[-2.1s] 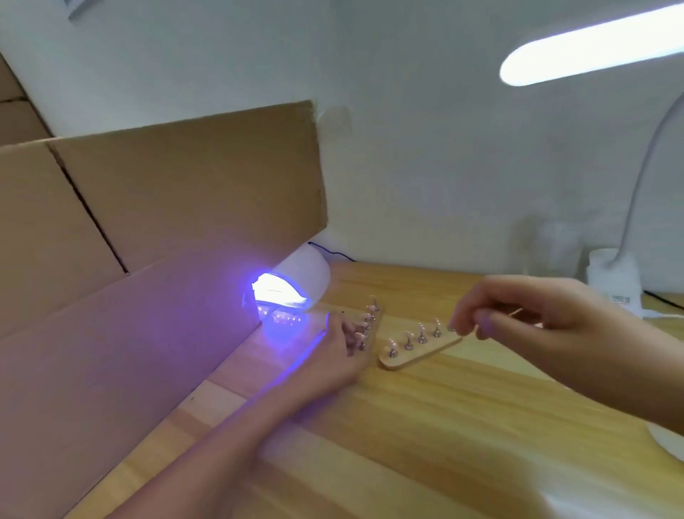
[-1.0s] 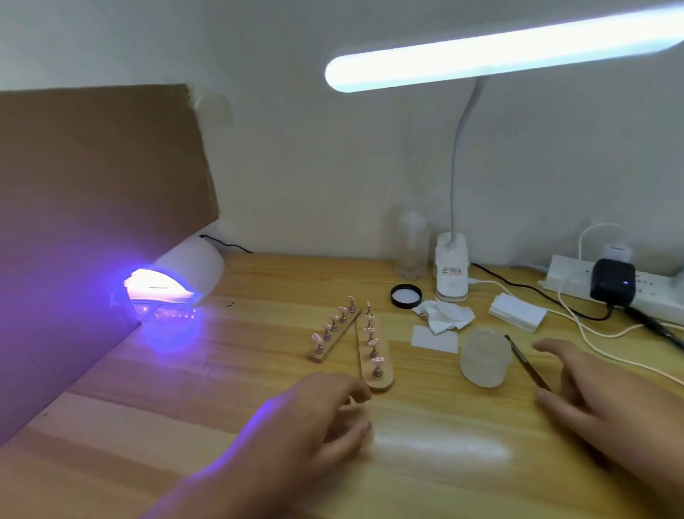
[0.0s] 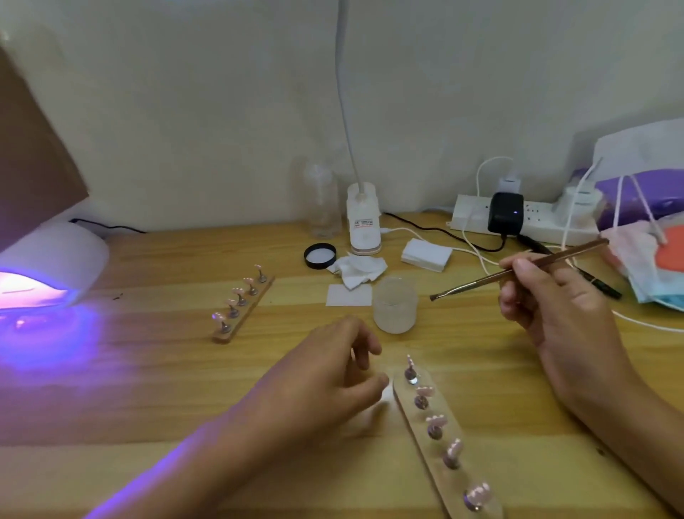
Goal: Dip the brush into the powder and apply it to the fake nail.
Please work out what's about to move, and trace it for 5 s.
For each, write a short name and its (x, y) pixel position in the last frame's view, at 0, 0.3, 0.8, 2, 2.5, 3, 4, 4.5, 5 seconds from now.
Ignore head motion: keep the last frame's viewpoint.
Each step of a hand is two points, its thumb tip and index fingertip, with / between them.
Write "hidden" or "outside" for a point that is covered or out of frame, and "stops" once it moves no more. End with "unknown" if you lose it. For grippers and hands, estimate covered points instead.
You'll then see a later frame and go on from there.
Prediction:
brown-handled nail brush: (520, 270) (513, 272) (504, 277) (514, 281) (570, 266) (552, 315) (551, 325) (548, 330) (543, 315)
pink fake nail on metal peg: (410, 369) (440, 365) (446, 361) (414, 331) (414, 348) (421, 352) stops
left hand: (392, 376)/(385, 357) (435, 375)/(438, 358) (455, 373)/(447, 362) (421, 343)/(430, 342) (420, 360)/(430, 360) (422, 360)/(433, 356) (419, 361)/(419, 362) (423, 366)/(417, 365) (420, 362)/(427, 361)
right hand: (527, 265)/(502, 261) (516, 269)/(494, 263) (500, 279)/(477, 267) (504, 286)/(483, 280) (549, 258)/(542, 257) (514, 315)/(496, 316) (510, 329)/(493, 337) (504, 331)/(487, 333) (513, 311)/(497, 321)

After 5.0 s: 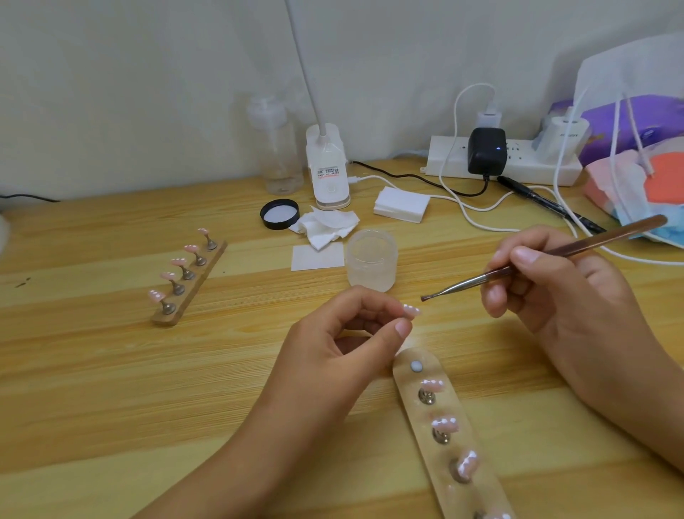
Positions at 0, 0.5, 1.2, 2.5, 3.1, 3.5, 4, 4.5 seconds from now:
brown-handled nail brush: (543, 258) (531, 272) (515, 262) (518, 256) (534, 248) (519, 261) (541, 240) (517, 246)
pink fake nail on metal peg: (410, 312) (408, 306) (412, 320) (410, 312) (396, 299) (396, 306) (414, 330) (415, 355)
left hand: (408, 326)/(417, 324) (405, 323)/(409, 316) (407, 326)/(417, 328) (404, 321)/(418, 321) (395, 315)/(408, 309) (399, 318)/(403, 317) (421, 342)/(421, 338) (429, 363)/(426, 359)
right hand: (518, 255)/(500, 269) (493, 275)/(493, 287) (504, 250)/(493, 269) (503, 248)/(492, 262) (514, 244)/(498, 253) (508, 263)/(481, 266) (532, 235)/(495, 240) (534, 215)/(482, 225)

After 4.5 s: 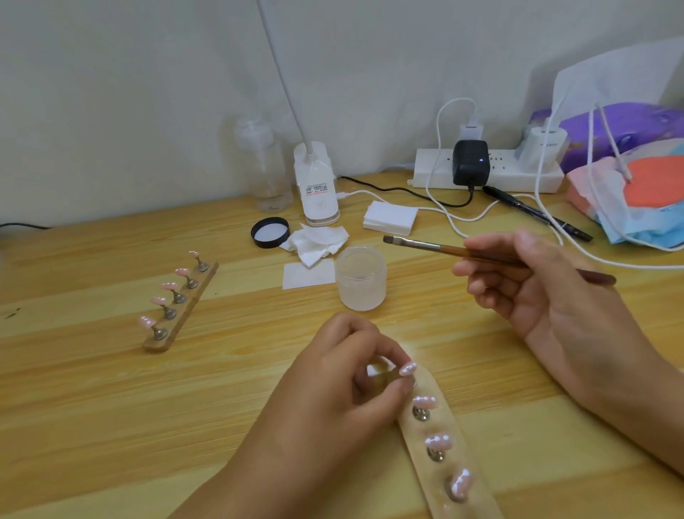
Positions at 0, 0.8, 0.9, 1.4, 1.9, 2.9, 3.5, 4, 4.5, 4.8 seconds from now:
brown-handled nail brush: (500, 259) (495, 256) (493, 257) (511, 246) (508, 246) (483, 284) (501, 251) (491, 235) (487, 253) (510, 234)
pink fake nail on metal peg: (423, 408) (429, 402) (427, 399) (347, 297) (338, 278) (362, 303) (335, 282) (360, 306) (432, 416) (434, 415)
small frosted jar: (361, 278) (361, 278) (361, 278) (361, 278) (361, 277) (399, 293) (375, 289) stops
left hand: (420, 379)/(417, 375) (437, 429)/(430, 425) (439, 427)/(425, 422) (349, 305)/(355, 300) (347, 279)/(357, 275) (360, 306)/(375, 313) (353, 301)/(346, 298) (373, 317)/(372, 310) (444, 427)/(437, 400) (354, 321)/(365, 319)
right hand: (514, 228)/(465, 239) (478, 267)/(466, 253) (482, 265)/(464, 250) (513, 242)/(497, 238) (527, 236)/(478, 240) (468, 286)/(440, 294) (521, 234)/(494, 245) (519, 238)/(477, 215) (493, 261)/(506, 245) (514, 258)/(507, 290)

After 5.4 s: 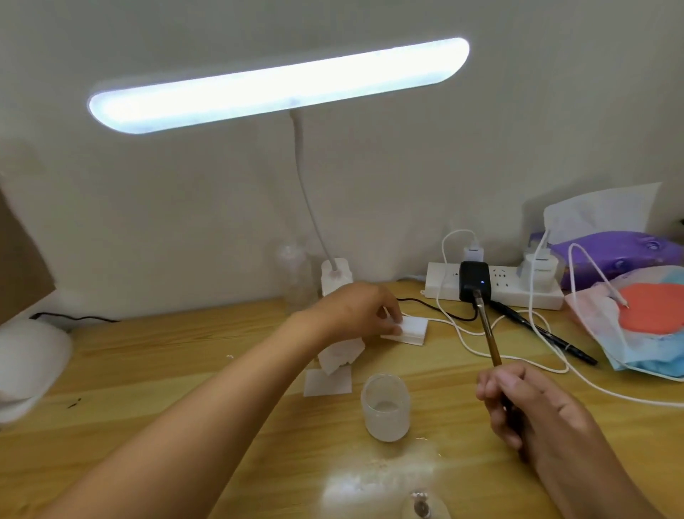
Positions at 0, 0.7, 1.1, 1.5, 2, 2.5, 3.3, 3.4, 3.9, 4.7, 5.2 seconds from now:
brown-handled nail brush: (499, 371) (487, 370) (484, 377) (486, 374) (472, 373) (474, 372) (481, 400) (471, 411) (461, 396) (492, 388) (510, 362)
small white wipe: hidden (410, 326) (409, 319) (268, 251) (300, 242) (300, 249) (468, 354) (452, 365) (406, 338) (484, 425) (493, 394)
left hand: (400, 329)/(399, 322) (407, 334)/(401, 320) (397, 311)/(400, 314) (243, 252)/(240, 259) (284, 255)/(294, 228) (282, 259)/(289, 238) (453, 378)/(469, 364) (465, 372)/(477, 377) (409, 340)/(431, 334) (513, 383)/(524, 412) (500, 393)/(521, 446)
right hand: (494, 380)/(481, 400) (478, 387)/(473, 411) (485, 395)/(470, 419) (477, 400)/(470, 423) (470, 402)/(445, 411) (475, 409)/(448, 414) (482, 414)/(511, 418) (469, 411)/(509, 430) (487, 407)/(521, 481) (504, 390)/(444, 384) (488, 372)/(476, 393)

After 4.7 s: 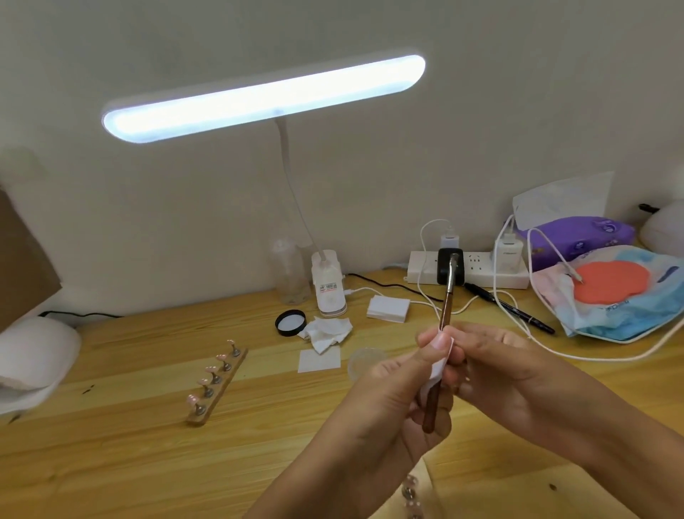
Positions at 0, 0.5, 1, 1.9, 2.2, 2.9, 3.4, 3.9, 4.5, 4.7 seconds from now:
brown-handled nail brush: (442, 340) (456, 319) (473, 342) (451, 325) (470, 331) (467, 342) (438, 313) (391, 345) (256, 309) (272, 312)
small white wipe: (436, 369) (444, 346) (478, 302) (468, 268) (475, 287) (481, 287) (438, 343) (425, 389) (285, 338) (285, 338)
left hand: (457, 334)/(466, 356) (450, 344)/(462, 381) (485, 361)/(479, 421) (459, 380)/(484, 387) (477, 394)/(493, 406) (461, 367)/(493, 392) (449, 372)/(441, 391) (372, 321)/(393, 318) (250, 281)/(269, 287) (266, 286)/(285, 292)
right hand: (448, 338)/(410, 344) (439, 327)/(433, 347) (476, 277)/(498, 315) (502, 252)/(474, 263) (486, 269)/(469, 269) (501, 265)/(477, 275) (428, 317)/(426, 367) (402, 352)/(425, 395) (324, 322)/(311, 306) (352, 279)/(376, 285)

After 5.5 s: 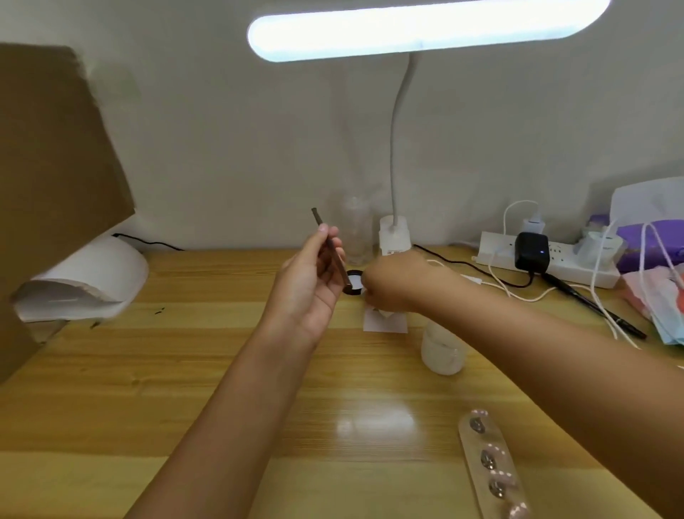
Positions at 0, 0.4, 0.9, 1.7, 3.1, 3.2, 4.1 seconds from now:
brown-handled nail brush: (332, 250) (334, 248) (359, 254) (649, 340) (597, 332) (600, 335) (555, 365)
pink fake nail on metal peg: (499, 485) (499, 485) (499, 485) (499, 485) (441, 334) (434, 333) (449, 354)
small frosted jar: (444, 349) (444, 349) (444, 349) (444, 349) (444, 349) (444, 349) (471, 354)
small white wipe: (387, 286) (386, 285) (377, 237) (415, 290) stops
left hand: (330, 225)/(343, 231) (331, 226)/(344, 231) (351, 238)/(362, 243) (482, 422)/(479, 417) (455, 358)/(455, 342) (451, 344)/(448, 334) (451, 364)/(465, 366)
right hand: (359, 287)/(383, 293) (376, 263)/(382, 260) (365, 257)/(395, 274) (601, 303)/(567, 306) (618, 318)/(571, 324) (628, 318)/(573, 325) (534, 367)/(511, 360)

